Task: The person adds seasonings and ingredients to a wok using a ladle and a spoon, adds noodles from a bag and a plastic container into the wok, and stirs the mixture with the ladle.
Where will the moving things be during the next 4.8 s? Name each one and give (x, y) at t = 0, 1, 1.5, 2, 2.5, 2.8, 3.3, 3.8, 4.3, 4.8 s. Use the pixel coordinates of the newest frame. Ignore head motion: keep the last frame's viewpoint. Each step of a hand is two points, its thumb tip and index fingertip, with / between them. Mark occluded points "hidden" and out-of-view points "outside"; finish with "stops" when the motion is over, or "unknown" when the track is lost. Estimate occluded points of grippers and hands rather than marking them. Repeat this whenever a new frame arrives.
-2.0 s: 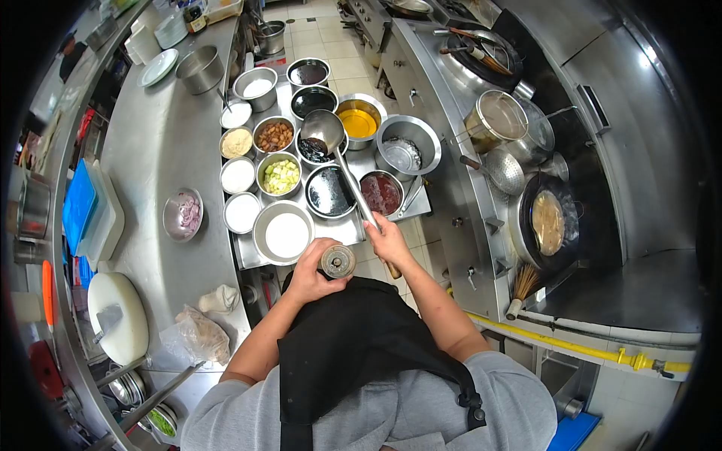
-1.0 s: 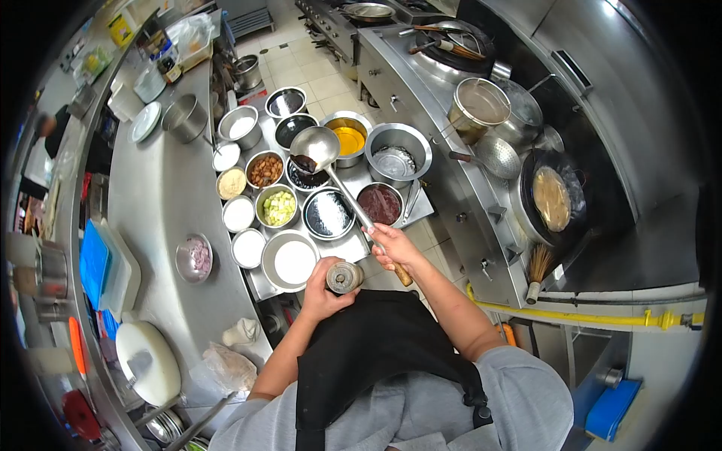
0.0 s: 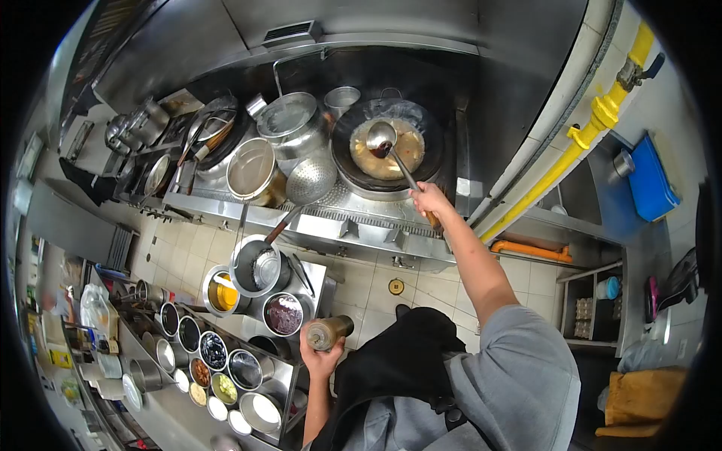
long steel ladle with wooden handle: (399, 163) (409, 167) (395, 160) (400, 157) (383, 161) (385, 161) (389, 161) (405, 169) (408, 150) (407, 152)
squeeze bottle of dark sauce: (328, 333) (330, 295) (301, 221) (312, 156) (347, 150) (345, 147) (344, 150) (352, 154) (330, 171) (324, 243)
left hand: (341, 340)/(319, 324) (348, 299)/(325, 286) (315, 230)/(302, 214) (316, 166)/(306, 149) (348, 161)/(346, 143) (345, 160)/(340, 142) (347, 160)/(342, 143) (356, 166)/(347, 148) (343, 175)/(328, 166) (339, 249)/(319, 233)
right hand: (410, 190)/(409, 187) (413, 184)/(419, 181) (397, 179)/(402, 184) (404, 198)/(411, 188) (388, 200)/(390, 200) (389, 200)/(391, 201) (400, 197)/(403, 197) (418, 202)/(418, 201) (419, 189)/(421, 182) (416, 178)/(421, 173)

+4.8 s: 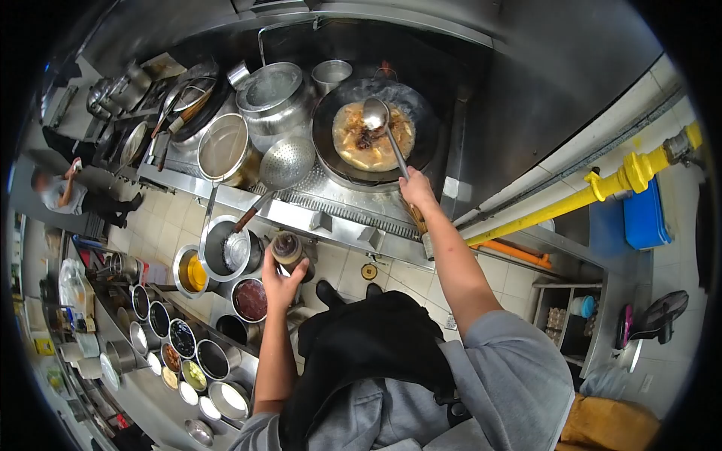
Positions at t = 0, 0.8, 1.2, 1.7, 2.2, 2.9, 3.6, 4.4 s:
long steel ladle with wooden handle: (395, 148) (400, 158) (418, 143) (412, 164) (407, 153) (397, 156) (382, 152) (276, 106)
squeeze bottle of dark sauce: (290, 253) (292, 215) (321, 154) (347, 140) (325, 148) (174, 335) (140, 344) (151, 343)
left hand: (305, 261)/(285, 241) (307, 227)/(289, 206) (330, 167)/(311, 140) (354, 156)/(342, 131) (341, 152)/(321, 141) (184, 334)/(167, 334) (143, 337)/(136, 345) (192, 363)/(182, 365)
right hand: (401, 178)/(407, 172) (397, 176)/(395, 179) (427, 188)/(434, 169) (421, 207)/(419, 201) (417, 195)/(416, 192) (397, 177)/(403, 170) (381, 179)/(385, 173) (278, 127)/(283, 127)

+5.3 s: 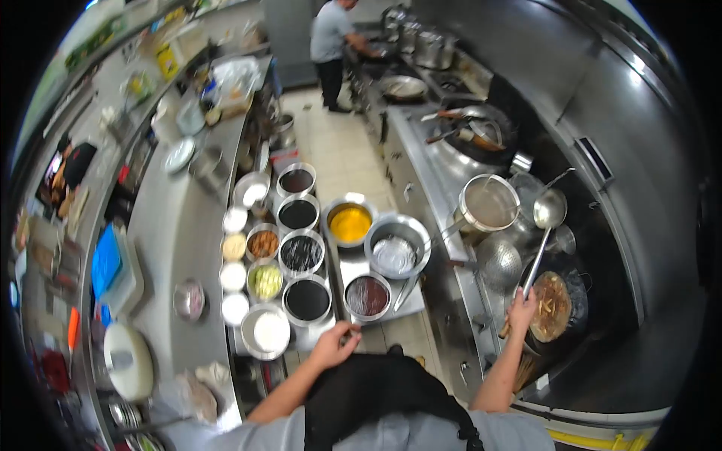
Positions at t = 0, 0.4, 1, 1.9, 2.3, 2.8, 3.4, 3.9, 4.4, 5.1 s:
long steel ladle with wooden handle: (537, 254) (377, 236) (313, 248) (319, 242) (464, 276) (559, 339) (561, 337) (562, 324) (384, 213) (308, 201)
left hand: (359, 338)/(358, 328) (329, 355)/(332, 346) (286, 363)/(286, 355) (310, 364)/(312, 354) (368, 375)/(372, 367) (440, 396)/(444, 389) (432, 397)/(435, 389) (405, 389)/(406, 380) (333, 365)/(336, 355) (279, 351)/(282, 343)
right hand: (520, 288)/(522, 284) (385, 281)/(382, 275) (321, 279)/(325, 274) (331, 275)/(330, 274) (463, 321)/(452, 309) (542, 353)/(540, 356) (544, 357)/(548, 354) (535, 344)/(538, 339) (390, 254)/(387, 247) (314, 229)/(318, 225)

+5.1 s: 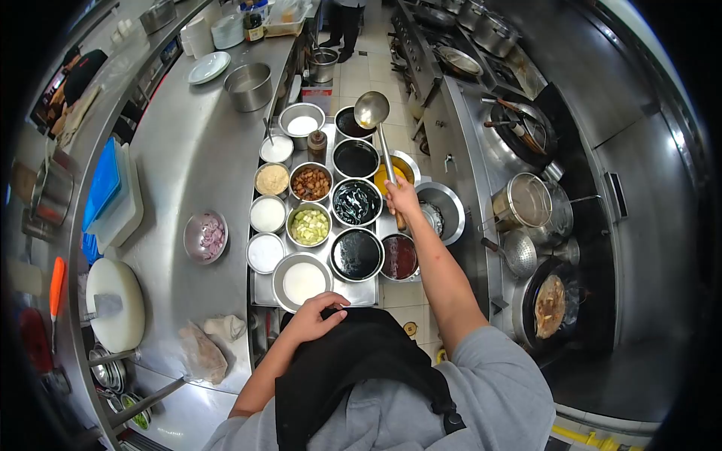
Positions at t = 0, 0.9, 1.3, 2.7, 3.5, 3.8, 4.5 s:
long steel ladle with wooden handle: (384, 149) (412, 152) (557, 261) (532, 294) (380, 200) (381, 200) (517, 250)
left hand: (343, 314)/(347, 305) (370, 327)/(375, 318) (435, 348)/(440, 341) (417, 365)/(421, 357) (327, 354)/(330, 343) (327, 351)/(330, 338) (406, 362)/(412, 353)
right hand: (385, 181)/(386, 177) (415, 181)/(406, 179) (545, 290)/(540, 279) (510, 331)/(512, 319) (380, 239)/(382, 230) (381, 237)/(381, 232) (505, 297)/(499, 284)

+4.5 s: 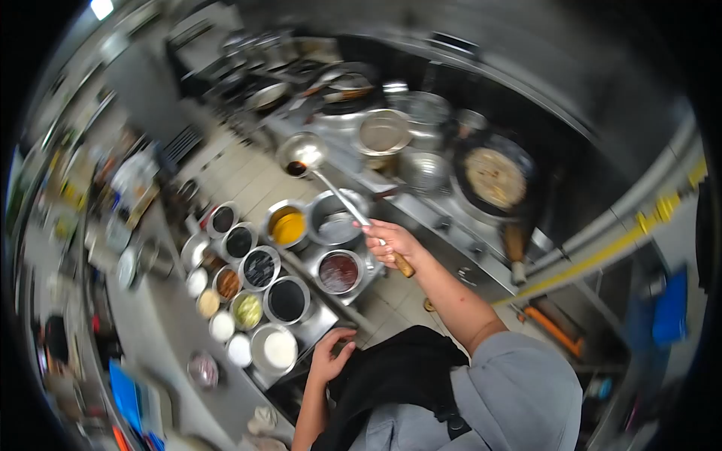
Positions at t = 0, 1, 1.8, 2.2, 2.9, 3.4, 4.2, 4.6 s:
long steel ladle with wooden handle: (335, 192) (546, 175) (470, 201) (252, 420) (201, 431) (185, 392) (183, 376) (180, 370)
left hand: (354, 344)/(354, 334) (484, 313)/(484, 304) (393, 383)/(389, 370) (269, 409)/(240, 410) (201, 438)/(204, 431) (186, 405)/(188, 398) (181, 386)/(181, 380) (178, 379)/(179, 374)
right hand: (368, 230)/(357, 225) (536, 209)/(532, 202) (468, 243)/(470, 246) (299, 449)/(300, 446) (182, 313)/(189, 309) (178, 280)/(182, 276) (176, 271)/(181, 269) (187, 266)/(190, 267)

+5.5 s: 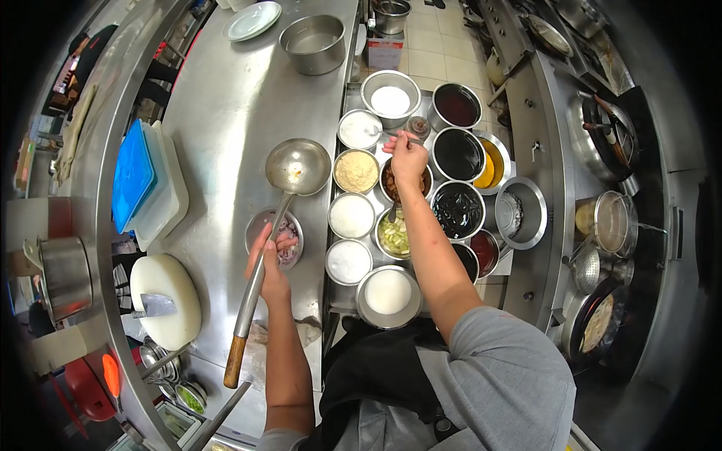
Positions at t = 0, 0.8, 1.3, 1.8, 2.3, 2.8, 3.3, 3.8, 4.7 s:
long steel ladle with wooden handle: (274, 231) (288, 201) (277, 203) (275, 210) (274, 217) (278, 212) (282, 221) (278, 236) (280, 238)
small metal spoon: (390, 135) (372, 124) (369, 138) (397, 134) (386, 132) (385, 127) (384, 149) (388, 164) (381, 158)
left hand: (268, 242)/(268, 225) (288, 201)/(291, 187) (274, 206)/(280, 191) (271, 215)/(277, 202) (267, 223)/(271, 209) (272, 219)/(274, 206) (278, 227)/(280, 213) (271, 249)/(273, 233) (278, 246)/(279, 231)
right hand: (400, 133)/(395, 133) (378, 133)/(373, 125) (390, 149)/(379, 141) (403, 133)/(401, 133) (390, 128)/(387, 130) (397, 125)/(392, 126) (395, 146)/(392, 145) (397, 159)/(394, 163) (397, 149)/(391, 153)

